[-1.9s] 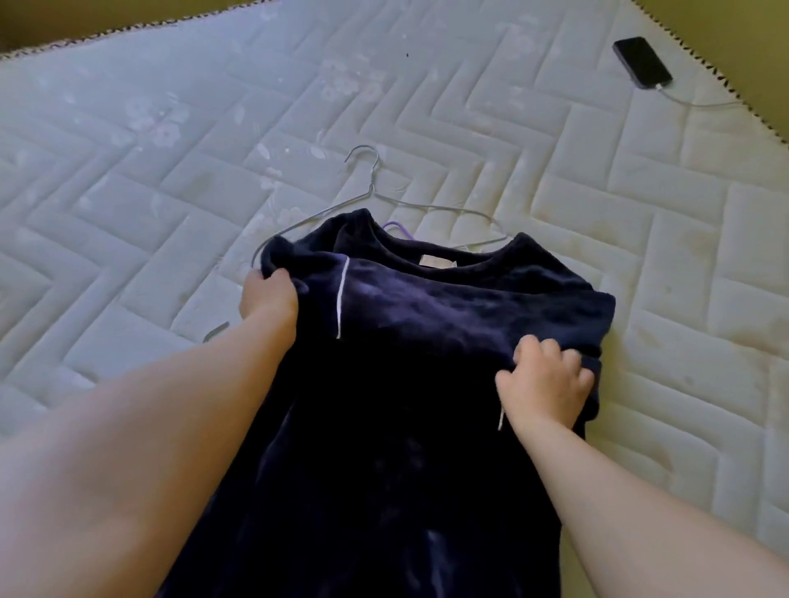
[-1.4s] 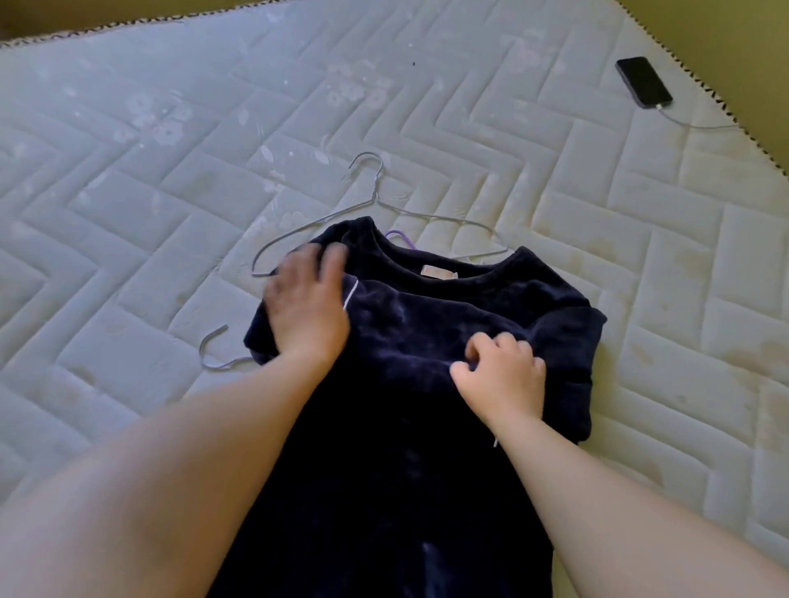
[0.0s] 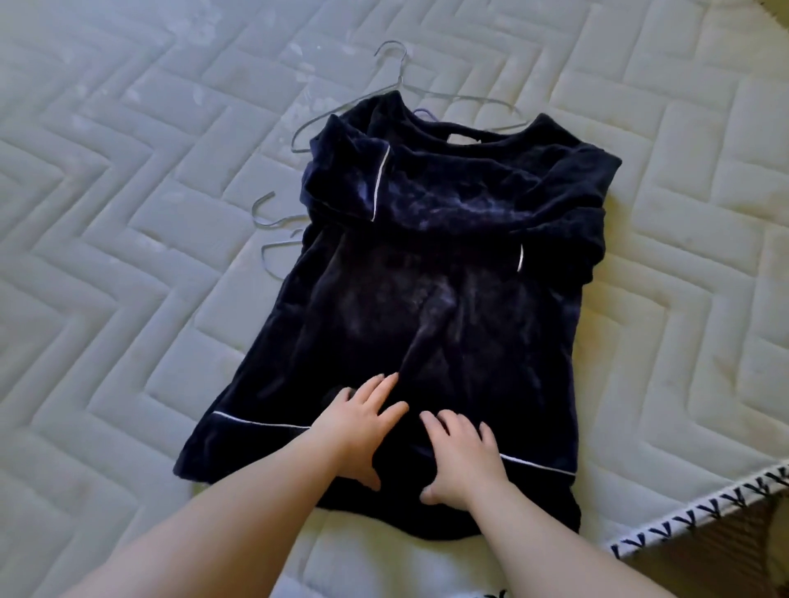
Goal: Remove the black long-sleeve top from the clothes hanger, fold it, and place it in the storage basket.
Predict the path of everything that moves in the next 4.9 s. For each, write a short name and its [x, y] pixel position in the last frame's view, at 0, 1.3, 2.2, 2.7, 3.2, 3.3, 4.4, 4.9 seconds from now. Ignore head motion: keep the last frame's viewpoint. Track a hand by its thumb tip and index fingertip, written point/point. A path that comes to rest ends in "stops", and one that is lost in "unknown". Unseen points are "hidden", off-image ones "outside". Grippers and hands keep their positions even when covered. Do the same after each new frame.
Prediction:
dark velvet long-sleeve top: [419, 314] [421, 342] [494, 312] [482, 282] [475, 300] [476, 298] [472, 294] [471, 290]
left hand: [379, 474]/[407, 393] [324, 469]/[341, 465] [409, 135]/[421, 131] [478, 220]/[473, 172] [479, 242]/[477, 214] [474, 239]/[478, 211] [392, 217]/[345, 220] [391, 192]/[360, 208]
right hand: [425, 488]/[423, 404] [495, 511]/[463, 501] [712, 248]/[674, 242] [538, 233]/[582, 202] [506, 256]/[532, 238] [522, 254]/[540, 233] [585, 308]/[643, 331] [604, 303]/[612, 342]

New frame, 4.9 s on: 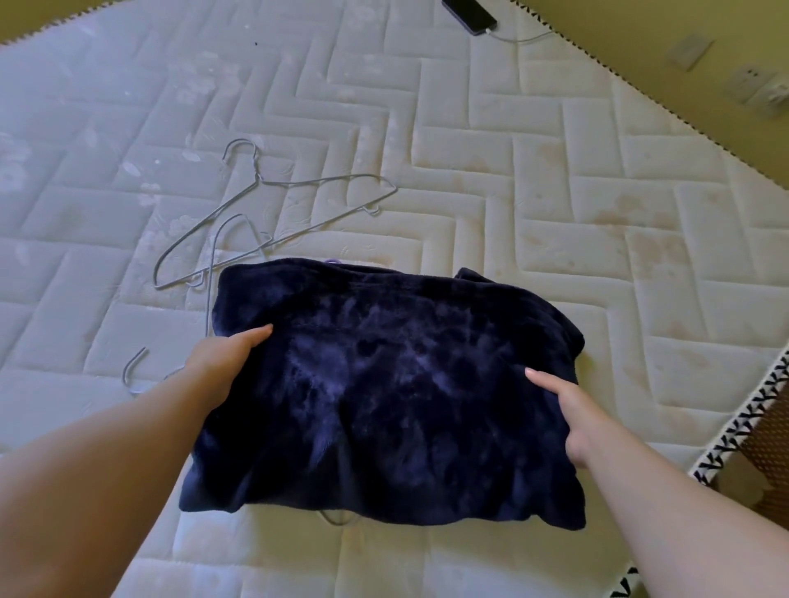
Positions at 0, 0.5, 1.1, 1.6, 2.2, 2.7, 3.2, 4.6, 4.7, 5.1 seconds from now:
dark velvet long-sleeve top: [392, 395] [513, 442] outside outside outside outside outside [722, 476] [709, 477] [708, 474]
left hand: [276, 323]/[249, 342] [362, 281]/[320, 309] outside outside outside outside [767, 417]/[727, 403] [701, 487]/[706, 470] [678, 483]/[702, 464] [685, 480]/[686, 460]
right hand: [517, 376]/[540, 385] [669, 371]/[685, 378] outside outside outside outside outside [725, 506]/[731, 491] [703, 525]/[717, 509] [711, 499]/[718, 493]

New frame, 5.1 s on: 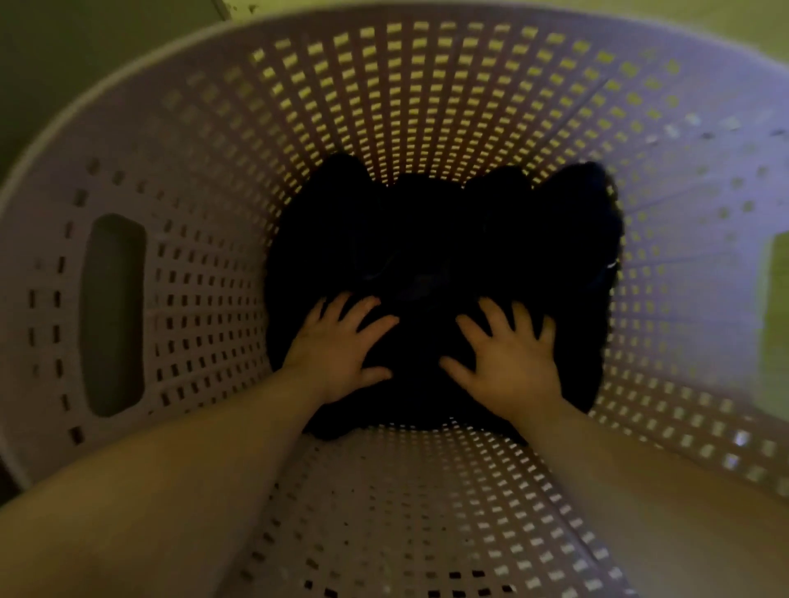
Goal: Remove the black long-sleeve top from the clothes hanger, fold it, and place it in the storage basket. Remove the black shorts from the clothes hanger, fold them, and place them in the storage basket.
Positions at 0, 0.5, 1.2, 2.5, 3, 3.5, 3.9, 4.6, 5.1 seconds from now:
dark velvet long-sleeve top: [432, 296] [427, 312] [482, 361] stops
left hand: [394, 359]/[393, 306] [394, 248]/[388, 196] [395, 322]/[375, 141] unknown
right hand: [445, 350]/[463, 307] [451, 263]/[471, 204] [569, 374]/[606, 218] unknown

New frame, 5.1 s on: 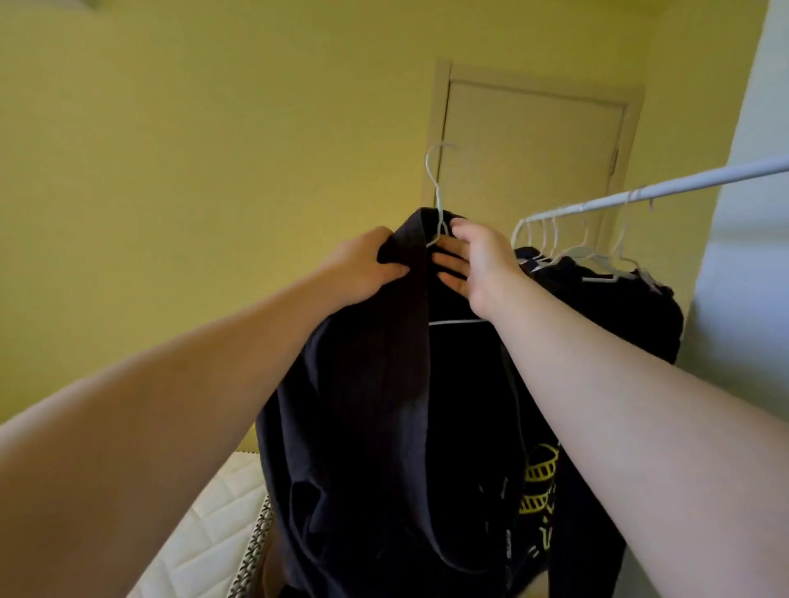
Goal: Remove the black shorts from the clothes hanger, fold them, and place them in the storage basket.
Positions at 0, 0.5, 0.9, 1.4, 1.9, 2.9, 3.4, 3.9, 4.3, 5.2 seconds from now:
black shorts with yellow print: [401, 419] [42, 525] outside outside outside outside outside outside outside hidden
white wire hanger: [441, 259] [152, 339] outside outside outside outside outside outside outside outside
left hand: [407, 263]/[398, 251] [83, 333]/[51, 354] outside outside outside outside outside outside outside unknown
right hand: [455, 229]/[443, 218] [170, 332]/[153, 316] outside outside outside outside outside outside outside outside

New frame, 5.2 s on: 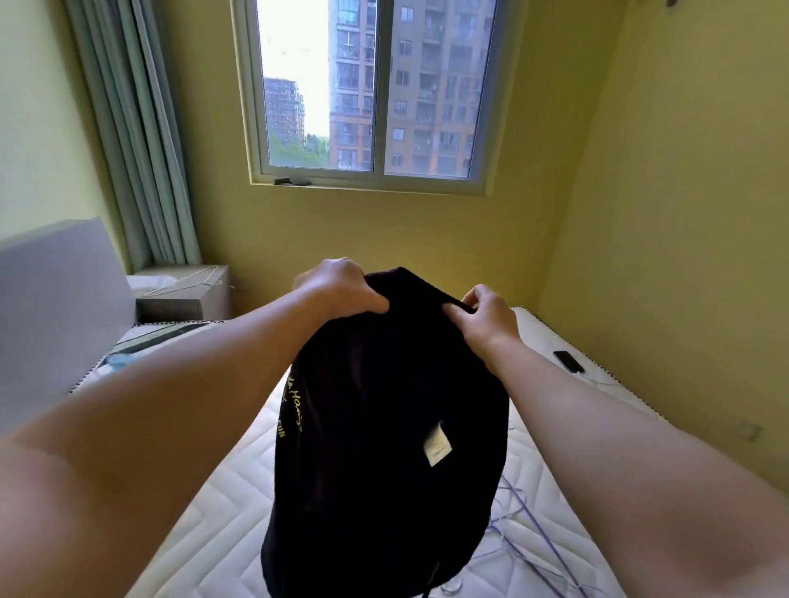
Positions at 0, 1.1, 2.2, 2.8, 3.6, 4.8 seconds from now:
black shorts with yellow print: [388, 438] [466, 425] [451, 404] [467, 406] [445, 417] [453, 414]
left hand: [386, 303]/[360, 303] [456, 250]/[475, 249] [353, 239]/[367, 233] [367, 256]/[358, 248] [364, 244]/[365, 222] [340, 228]/[344, 208]
right hand: [444, 301]/[463, 308] [460, 324]/[466, 272] [643, 345]/[633, 333] [649, 326]/[639, 330] [610, 333]/[560, 326] [620, 339]/[642, 360]

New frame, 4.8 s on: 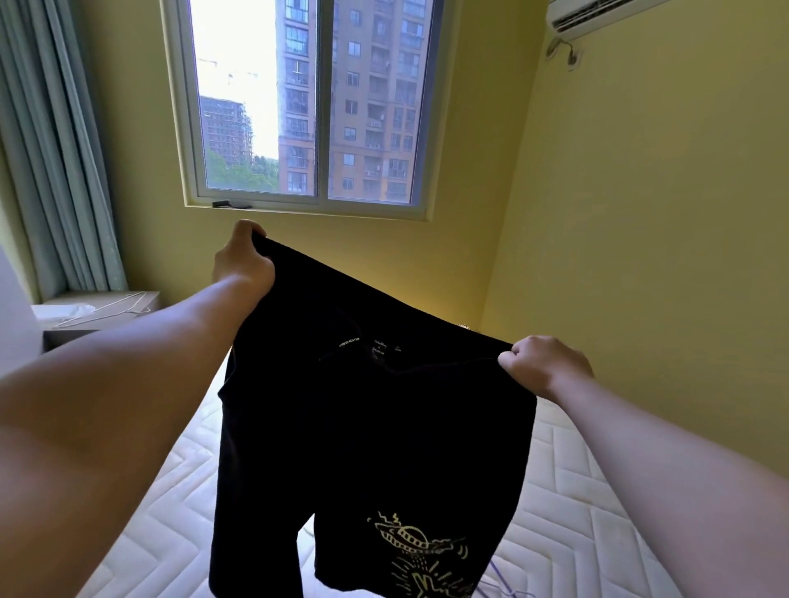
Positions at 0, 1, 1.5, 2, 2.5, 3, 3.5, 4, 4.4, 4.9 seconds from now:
black shorts with yellow print: [364, 432] [404, 464] [398, 450] [331, 450] [368, 429] [385, 445] [378, 435] [363, 590] [374, 578] outside
left hand: [253, 255]/[258, 235] [429, 311]/[428, 301] [406, 327]/[416, 299] [357, 319]/[378, 291] [331, 306]/[341, 279] [345, 329]/[338, 321] [330, 402]/[325, 383] outside/[316, 584] [352, 514]/[347, 506] [354, 551]/[305, 546]
right hand: [511, 352]/[526, 369] [436, 321]/[435, 317] [430, 342]/[440, 282] [423, 397]/[420, 348] [440, 326]/[452, 316] [428, 349]/[436, 334] [427, 415]/[428, 389] outside [417, 529]/[425, 526] [397, 563]/[444, 564]

